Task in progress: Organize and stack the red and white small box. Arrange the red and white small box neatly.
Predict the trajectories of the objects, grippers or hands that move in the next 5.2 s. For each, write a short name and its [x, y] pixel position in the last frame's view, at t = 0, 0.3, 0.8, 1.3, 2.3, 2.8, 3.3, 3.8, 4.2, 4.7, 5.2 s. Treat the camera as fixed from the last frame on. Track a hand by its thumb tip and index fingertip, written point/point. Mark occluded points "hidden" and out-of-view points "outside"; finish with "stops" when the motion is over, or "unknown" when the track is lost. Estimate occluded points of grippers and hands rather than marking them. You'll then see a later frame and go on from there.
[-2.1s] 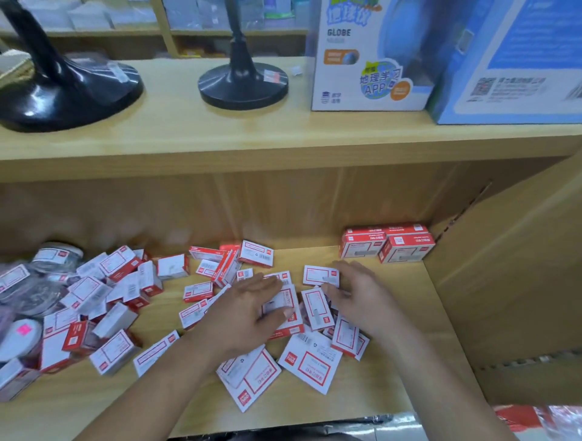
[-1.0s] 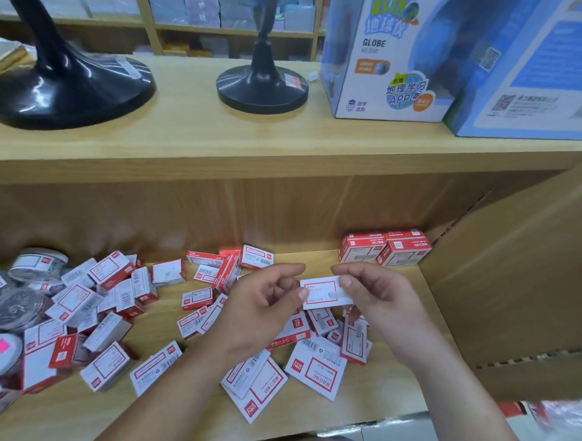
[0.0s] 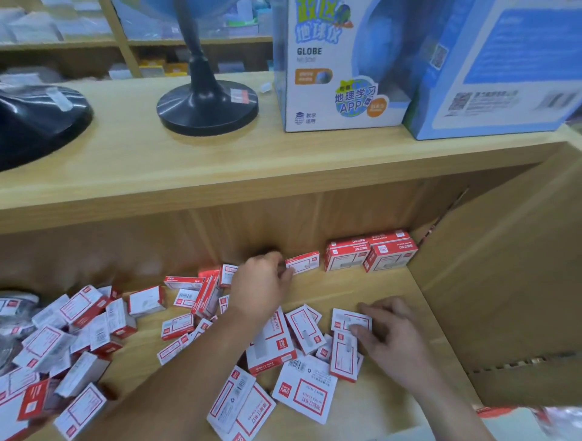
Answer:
small red and white box: [351, 321] [355, 319] [360, 316] [314, 299] [303, 263] [307, 263] stops
small red and white box: [305, 329] [305, 329] [305, 329] [305, 329] [305, 329] [305, 329] [305, 329] [302, 324] [317, 324] [321, 308] [316, 322]
left hand: [292, 266]/[282, 268] [298, 258]/[283, 273] [288, 264]/[287, 268] [309, 303]/[310, 296] [292, 267]/[279, 276] [298, 262]/[282, 273] [294, 268]/[282, 279] [314, 340]/[298, 308] [315, 320]/[306, 279] [299, 316]/[299, 293] [311, 318]/[313, 292]
right hand: [353, 331]/[357, 312] [354, 328]/[360, 319] [375, 310]/[370, 304] [322, 294]/[328, 272] [325, 283]/[326, 282] [325, 285]/[327, 273] [323, 286]/[329, 271] [332, 308]/[327, 297] [332, 310]/[329, 283] [341, 307]/[334, 295] [318, 308]/[318, 285]

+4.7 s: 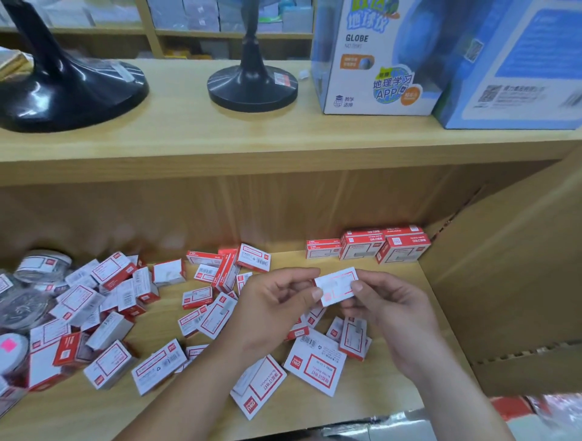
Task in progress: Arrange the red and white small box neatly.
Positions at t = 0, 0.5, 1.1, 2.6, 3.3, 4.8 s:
small red and white box: [336, 286] [333, 297] [322, 265] [325, 253] stops
small red and white box: [314, 316] [314, 316] [314, 316] [324, 295] [314, 277] [291, 280]
small red and white box: [354, 336] [354, 336] [354, 336] [357, 335] [358, 291] [335, 277]
left hand: [316, 292]/[317, 271] [327, 295]/[331, 271] [305, 264]/[306, 259] [327, 310]/[308, 294] [310, 277]/[307, 269] [291, 285]/[289, 260]
right hand: [355, 288]/[350, 276] [335, 286]/[336, 263] [330, 272]/[332, 263] [349, 333]/[360, 326] [371, 295]/[372, 285] [345, 284]/[348, 270]

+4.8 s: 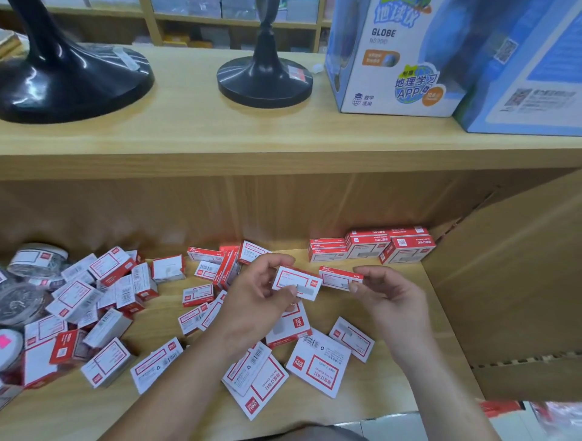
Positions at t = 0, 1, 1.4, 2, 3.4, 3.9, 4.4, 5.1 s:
small red and white box: [297, 283] [295, 251] stops
small red and white box: [341, 279] [329, 259] stops
larger red and white box: [288, 325] [288, 325] [288, 325] [287, 314] [384, 298] [375, 286] [390, 292] [413, 301]
larger red and white box: [318, 362] [318, 362] [318, 362] [318, 362] [322, 356] [351, 323] [384, 320] [388, 301]
left hand: [296, 286]/[294, 261] [280, 257]/[275, 252] [281, 257]/[265, 265] [301, 315]/[286, 281] [327, 387]/[329, 328] [345, 275]/[334, 331] [370, 328]/[376, 303] [370, 328]/[362, 259]
right hand: [351, 286]/[354, 273] [330, 265]/[347, 270] [327, 264]/[347, 269] [343, 288]/[350, 284] [396, 308]/[393, 285] [365, 326]/[364, 291] [392, 313]/[409, 279] [426, 314]/[422, 295]

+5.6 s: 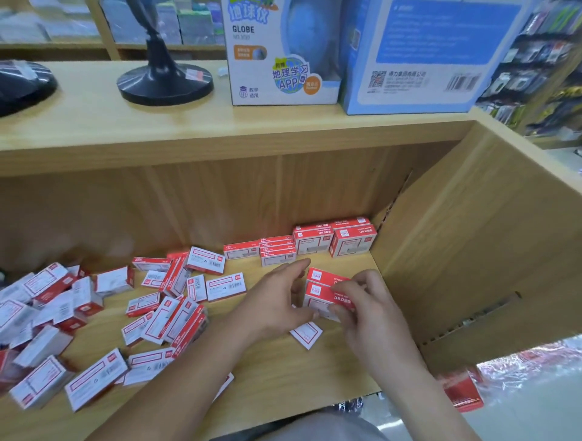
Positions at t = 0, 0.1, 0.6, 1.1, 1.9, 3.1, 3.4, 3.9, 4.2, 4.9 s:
small red and white box: [306, 333] [306, 333] [306, 333] [306, 333] [301, 322] [270, 314] [264, 317] [264, 302] [274, 297] [280, 277]
larger red and white box: [328, 301] [330, 299] [361, 263] [368, 258] [363, 259] stops
larger red and white box: [327, 281] [330, 280] [354, 247] [362, 245] stops
small red and white box: [189, 362] [189, 362] [189, 362] [189, 362] [189, 362] [187, 354] [183, 344] [197, 321] [210, 309] [251, 287]
left hand: [320, 315]/[308, 257] [322, 313]/[318, 266] [355, 275]/[337, 257] [353, 265]/[343, 257] [291, 328]/[287, 303] [198, 380]/[197, 331] [183, 361]/[183, 341] [187, 337]/[189, 324] [200, 313]/[200, 294] [237, 291]/[241, 281]
right hand: [332, 310]/[332, 291] [336, 309]/[343, 280] [358, 291]/[366, 282] [360, 288]/[368, 273] [302, 335]/[314, 319] [258, 323]/[258, 317] [255, 326]/[247, 318] [269, 313]/[253, 304] [285, 293]/[276, 286] [295, 288]/[288, 270]

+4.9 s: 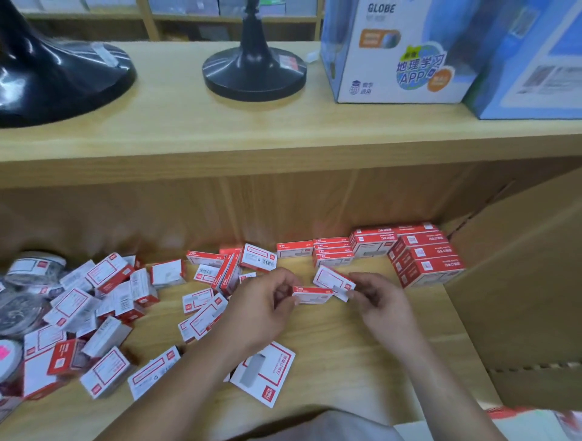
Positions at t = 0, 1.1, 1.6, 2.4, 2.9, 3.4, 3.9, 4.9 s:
small red and white box: [334, 281] [333, 267] [336, 262] stops
wide flat red and white box: [265, 372] [265, 372] [265, 372] [265, 361] [300, 344] [370, 315] [387, 260] [376, 250]
small red and white box: [312, 295] [333, 273] [337, 268] stops
left hand: [295, 297]/[300, 286] [317, 281]/[303, 278] [321, 277]/[308, 278] [254, 381]/[238, 374] [280, 356]/[279, 323] [361, 315]/[364, 298] [375, 267]/[378, 255] [362, 256]/[347, 252]
right hand: [351, 295]/[346, 276] [341, 281]/[347, 266] [348, 273]/[347, 267] [255, 406]/[277, 348] [310, 357]/[296, 323] [367, 314]/[368, 302] [411, 266]/[418, 249] [387, 254]/[397, 235]

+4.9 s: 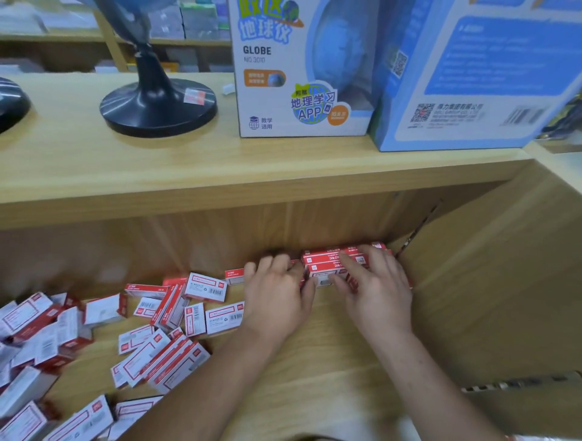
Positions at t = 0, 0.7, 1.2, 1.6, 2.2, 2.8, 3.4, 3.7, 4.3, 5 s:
small red and white box: [183, 368] [183, 368] [183, 368] [183, 365] [186, 378] [219, 362] [290, 312] [287, 301] [287, 300] [277, 307]
small red and white box: [172, 362] [172, 362] [172, 362] [172, 362] [167, 370] [162, 360] [272, 339] [283, 309] [290, 307] [279, 315]
small red and white box: [80, 422] [80, 422] [99, 406] hidden hidden hidden [77, 432] stops
left hand: [311, 280]/[298, 276] [282, 303]/[276, 292] outside/[106, 425] [116, 431]/[109, 400] [143, 399]/[152, 368] [141, 369]/[145, 366] [259, 345]/[266, 339] [268, 317]/[260, 310] [274, 318]/[261, 322] outside/[74, 414]
right hand: [337, 277]/[347, 257] [320, 292]/[326, 278] [189, 412]/[203, 358] [177, 382]/[176, 332] [192, 382]/[192, 366] [241, 359]/[234, 360] [308, 320]/[303, 305] [312, 310]/[303, 300] [305, 311]/[298, 297] [184, 354]/[188, 319]

